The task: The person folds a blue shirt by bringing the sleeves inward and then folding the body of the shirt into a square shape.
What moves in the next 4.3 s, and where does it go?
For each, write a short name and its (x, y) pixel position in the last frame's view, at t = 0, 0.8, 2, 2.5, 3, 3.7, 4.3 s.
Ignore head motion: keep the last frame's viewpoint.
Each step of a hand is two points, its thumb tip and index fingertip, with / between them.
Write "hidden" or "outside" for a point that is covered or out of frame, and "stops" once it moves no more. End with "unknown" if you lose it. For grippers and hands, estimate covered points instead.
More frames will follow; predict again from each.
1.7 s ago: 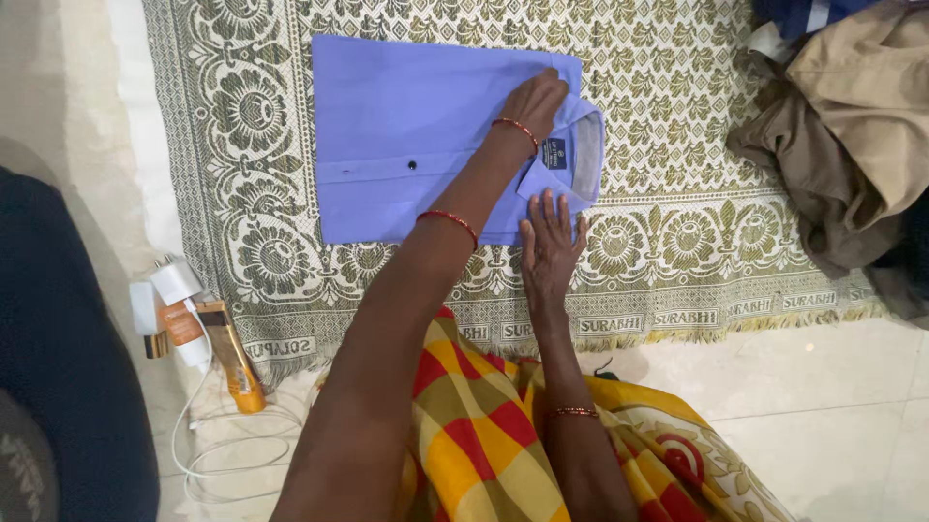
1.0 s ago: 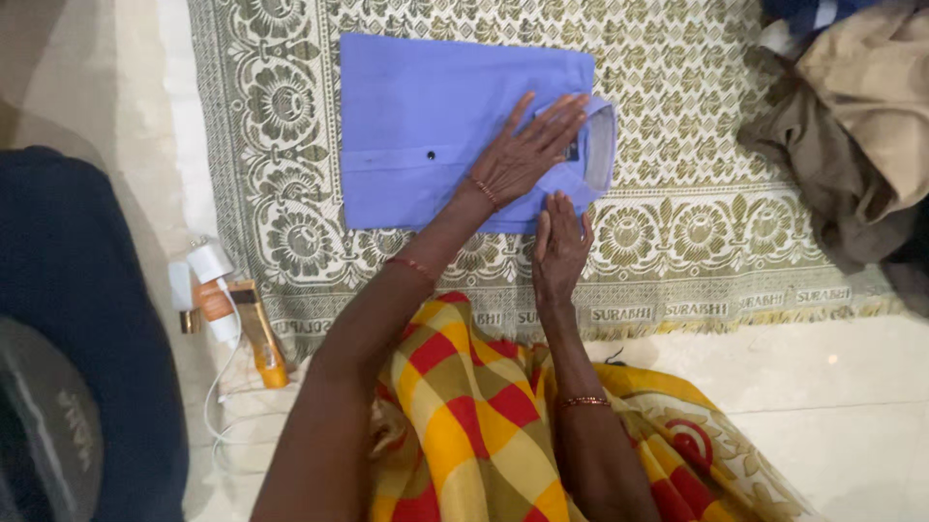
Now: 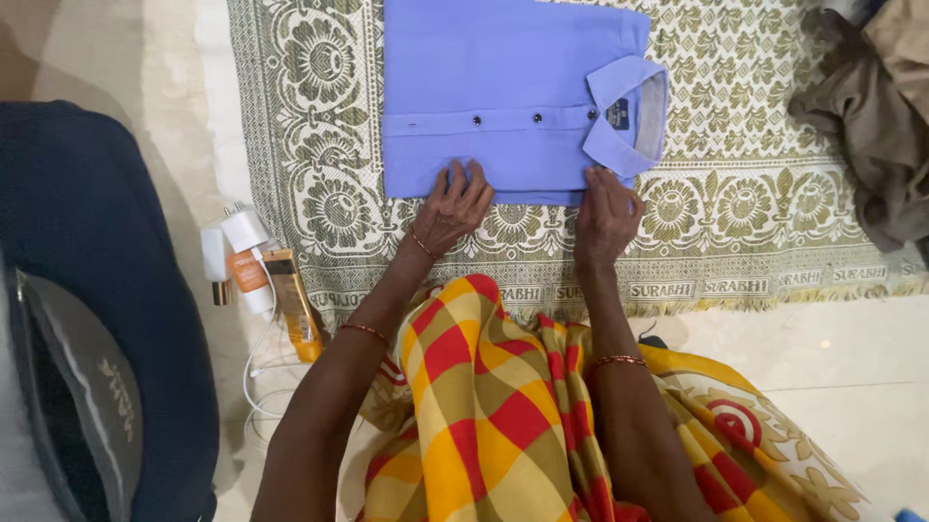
left hand: (477, 191)/(472, 181) (420, 202)/(417, 193) (475, 166)/(454, 164) (472, 158)/(457, 156) (492, 207)/(489, 158) (440, 118)/(419, 66) (442, 59)/(434, 8)
right hand: (590, 185)/(588, 176) (604, 199)/(608, 197) (494, 164)/(487, 183) (459, 202)/(476, 167) (540, 203)/(558, 170) (430, 105)/(426, 62) (460, 43)/outside

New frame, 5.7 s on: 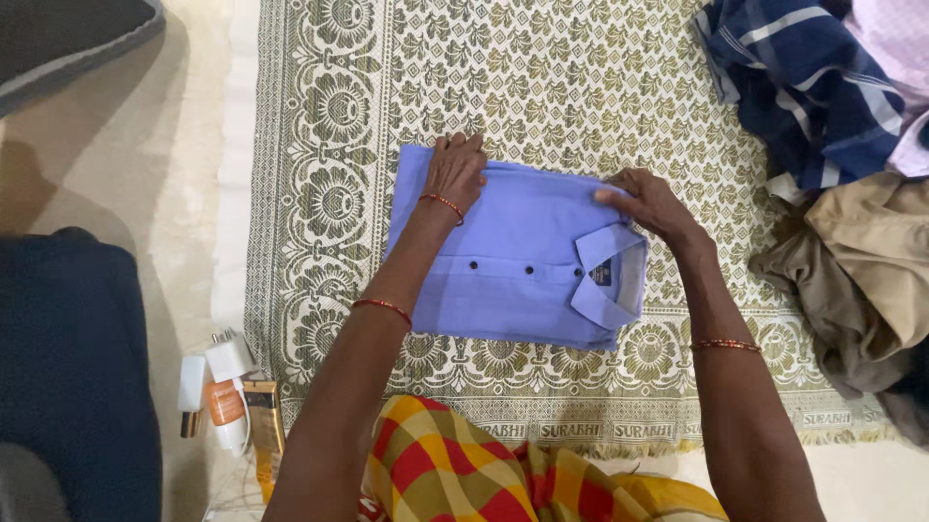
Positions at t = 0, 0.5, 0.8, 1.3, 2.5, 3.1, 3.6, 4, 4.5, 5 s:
left hand: (480, 179)/(478, 172) (491, 193)/(486, 184) (533, 166)/(537, 165) (522, 193)/(529, 189) (566, 187)/(582, 171) (574, 193)/(583, 192) (544, 212)/(533, 171) (509, 170)/(504, 157) (505, 157)/(498, 156) (451, 158)/(436, 154)
right hand: (599, 199)/(611, 191) (597, 189)/(605, 183) (605, 208)/(592, 205) (600, 191)/(608, 181) (591, 216)/(597, 201) (606, 242)/(604, 230) (614, 212)/(611, 211) (604, 188)/(608, 201) (616, 180)/(617, 203) (617, 181)/(628, 195)

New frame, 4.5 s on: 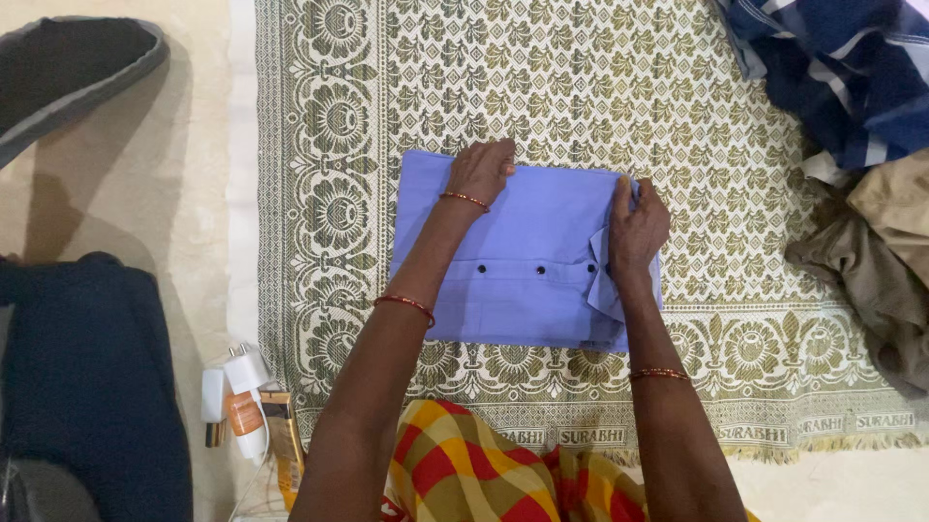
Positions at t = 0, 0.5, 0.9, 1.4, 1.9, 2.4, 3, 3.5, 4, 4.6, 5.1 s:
blue collared shirt: (520, 254) (525, 256) (519, 257) (523, 248) (524, 246) (516, 246) (516, 246) (516, 246) (516, 246) (538, 220) (517, 243)
left hand: (508, 163)/(501, 162) (454, 167)/(438, 164) (419, 164)/(408, 164) (427, 159)/(408, 173) (404, 155)/(404, 156) (483, 204)/(471, 164) (436, 195)/(414, 158) (511, 215)/(495, 171) (610, 247)/(617, 207) (436, 219)/(400, 205) (467, 304)/(455, 285)
right hand: (623, 180)/(626, 203) (624, 180)/(637, 194) (624, 180)/(639, 192) (623, 171)/(636, 189) (622, 161)/(629, 178) (495, 203)/(505, 170) (575, 205)/(605, 185) (549, 232)/(570, 196) (620, 256)/(653, 241) (670, 274)/(649, 293) (610, 313)/(616, 299)

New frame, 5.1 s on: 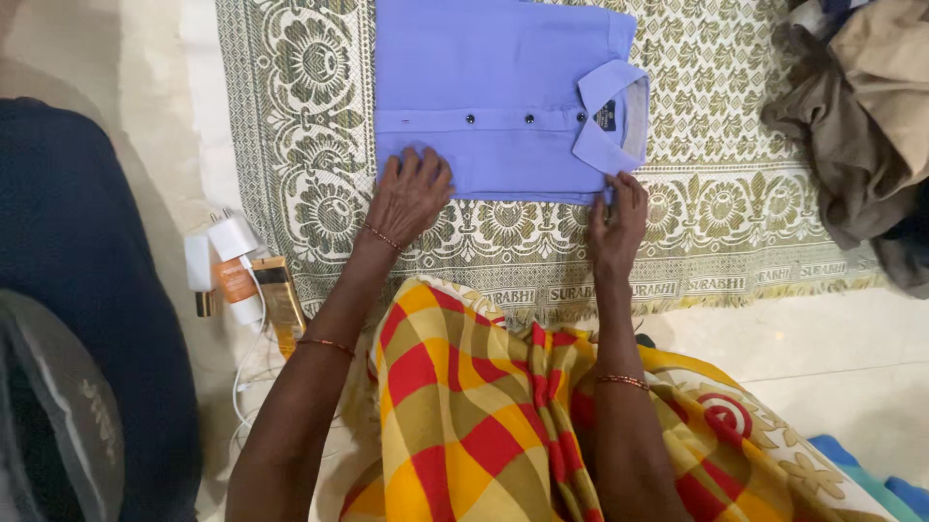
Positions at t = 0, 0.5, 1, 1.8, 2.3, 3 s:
left hand: (449, 180)/(436, 158) (439, 197)/(436, 180) (451, 173)/(433, 127) (467, 128)/(459, 76) (447, 107)/(429, 53) (459, 75)/(453, 18)
right hand: (599, 191)/(606, 175) (607, 205)/(610, 197) (460, 208)/(471, 170) (468, 131)/(474, 88) (484, 100)/(490, 62) (473, 31)/outside

